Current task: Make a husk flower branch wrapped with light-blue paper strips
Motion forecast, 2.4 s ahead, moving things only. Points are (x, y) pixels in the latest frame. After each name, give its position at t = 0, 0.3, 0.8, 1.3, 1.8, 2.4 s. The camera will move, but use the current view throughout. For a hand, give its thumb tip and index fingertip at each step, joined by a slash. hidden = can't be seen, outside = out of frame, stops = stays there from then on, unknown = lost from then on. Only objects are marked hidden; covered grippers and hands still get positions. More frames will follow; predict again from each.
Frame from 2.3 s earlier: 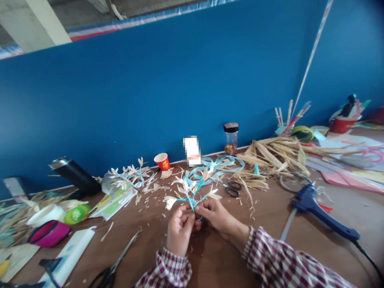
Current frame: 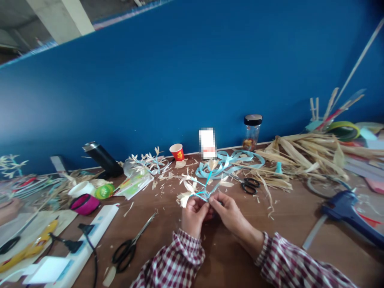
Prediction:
light-blue paper strip: (208, 202) (208, 203) (208, 205) (210, 207) (210, 206) (212, 212)
right hand: (208, 198)/(211, 205) (208, 198)/(211, 206) (209, 200)/(211, 207) (209, 202)/(211, 208) (208, 201)/(211, 208) (211, 202)/(216, 211)

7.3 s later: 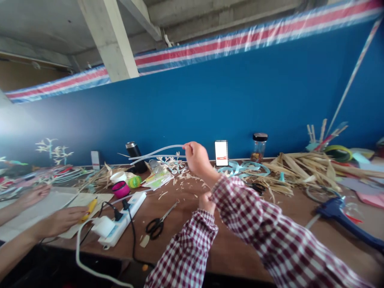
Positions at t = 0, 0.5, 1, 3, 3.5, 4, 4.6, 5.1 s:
light-blue paper strip: hidden (233, 199) (234, 199) (234, 201) (234, 200) (227, 193) (225, 199) (225, 200)
long translucent glue sticks: (157, 153) (272, 142) outside outside stops
right hand: (188, 146)/(182, 148) (332, 145)/(318, 146) outside unknown

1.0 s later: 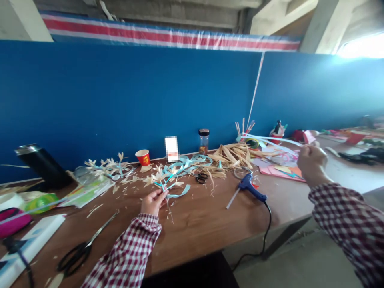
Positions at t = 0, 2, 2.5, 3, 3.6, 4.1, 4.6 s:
light-blue paper strip: (181, 194) (179, 196) (179, 195) (171, 190) (170, 196) (171, 197) (175, 195)
long translucent glue sticks: (271, 142) (267, 170) stops
left hand: (168, 191)/(166, 189) (168, 192)/(167, 189) (168, 192)/(167, 189) (163, 185)/(163, 182) (165, 189)/(166, 189) (168, 190)/(165, 191) (169, 190)/(166, 192)

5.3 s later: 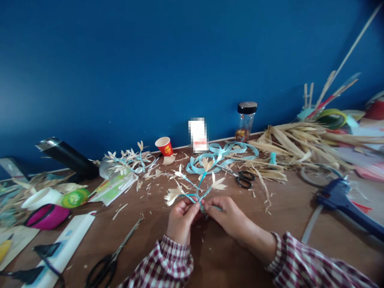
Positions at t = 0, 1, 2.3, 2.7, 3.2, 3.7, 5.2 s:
light-blue paper strip: (213, 209) (211, 208) (209, 205) (204, 207) (223, 219) stops
right hand: (204, 206)/(207, 218) (204, 210)/(203, 220) (209, 208)/(204, 205) (207, 203)/(206, 206) (289, 254)/(275, 234) (378, 225)/(373, 220) (381, 213)/(366, 203)

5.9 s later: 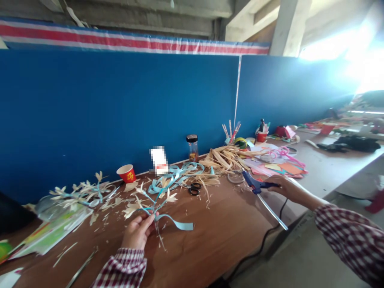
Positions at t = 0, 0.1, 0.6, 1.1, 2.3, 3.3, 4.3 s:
blue hot glue gun: (256, 185) (254, 186) (252, 190) (249, 193) stops
right hand: (267, 187)/(262, 183) (263, 188)/(259, 186) (262, 192)/(257, 188) (256, 176)/(254, 178) (254, 179)/(253, 181) (250, 178)/(249, 182) (260, 172)/(256, 175)

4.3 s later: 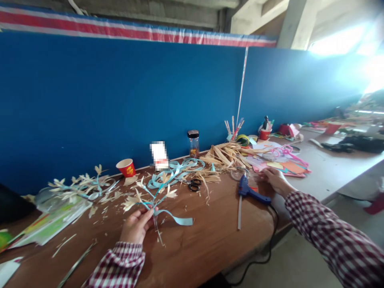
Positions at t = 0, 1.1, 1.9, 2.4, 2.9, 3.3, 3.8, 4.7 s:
right hand: (262, 170)/(258, 173) (265, 173)/(259, 172) (260, 174)/(262, 182) (257, 180)/(260, 185) (265, 169)/(265, 173) (255, 179)/(256, 182) (265, 172)/(261, 172) (251, 169)/(253, 172)

